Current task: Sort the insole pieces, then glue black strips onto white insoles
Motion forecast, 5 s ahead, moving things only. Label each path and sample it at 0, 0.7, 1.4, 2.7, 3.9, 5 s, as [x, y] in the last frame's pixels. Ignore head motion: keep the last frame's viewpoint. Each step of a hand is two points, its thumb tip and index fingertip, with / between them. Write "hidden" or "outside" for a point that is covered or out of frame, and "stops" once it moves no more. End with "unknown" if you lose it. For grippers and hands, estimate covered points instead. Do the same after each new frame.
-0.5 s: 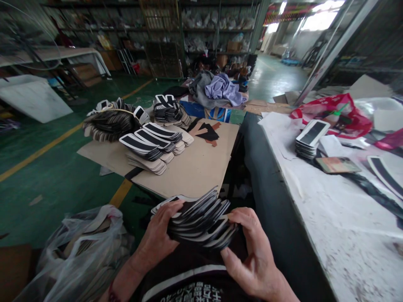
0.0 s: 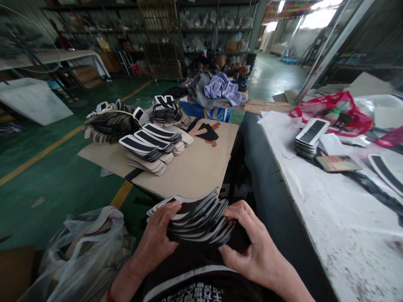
right hand: [228, 241]/[220, 218] [225, 239]/[220, 224] [219, 237]/[215, 219] [214, 238]/[220, 215] [223, 245]/[219, 223] [223, 238]/[222, 214]

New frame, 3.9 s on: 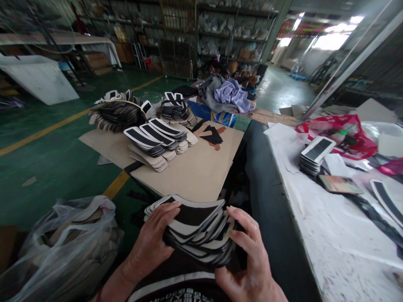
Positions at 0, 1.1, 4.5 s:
stack of beige-backed insoles: [196, 229] [199, 221] [203, 272]
left hand: [168, 231]/[181, 211] [177, 226]/[186, 206] [185, 283]/[192, 255]
right hand: [225, 255]/[227, 232] [226, 248]/[230, 222] outside/[230, 253]

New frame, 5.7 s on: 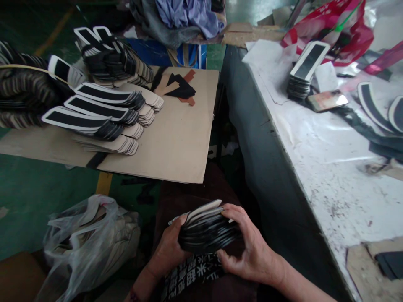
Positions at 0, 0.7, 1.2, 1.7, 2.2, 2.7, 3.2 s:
stack of beige-backed insoles: [205, 228] [199, 190] [281, 191] outside outside [364, 199] [348, 197]
single beige insole: hidden hidden hidden [268, 136] [331, 151] stops
right hand: [222, 248]/[223, 214] [199, 214]/[201, 191] unknown

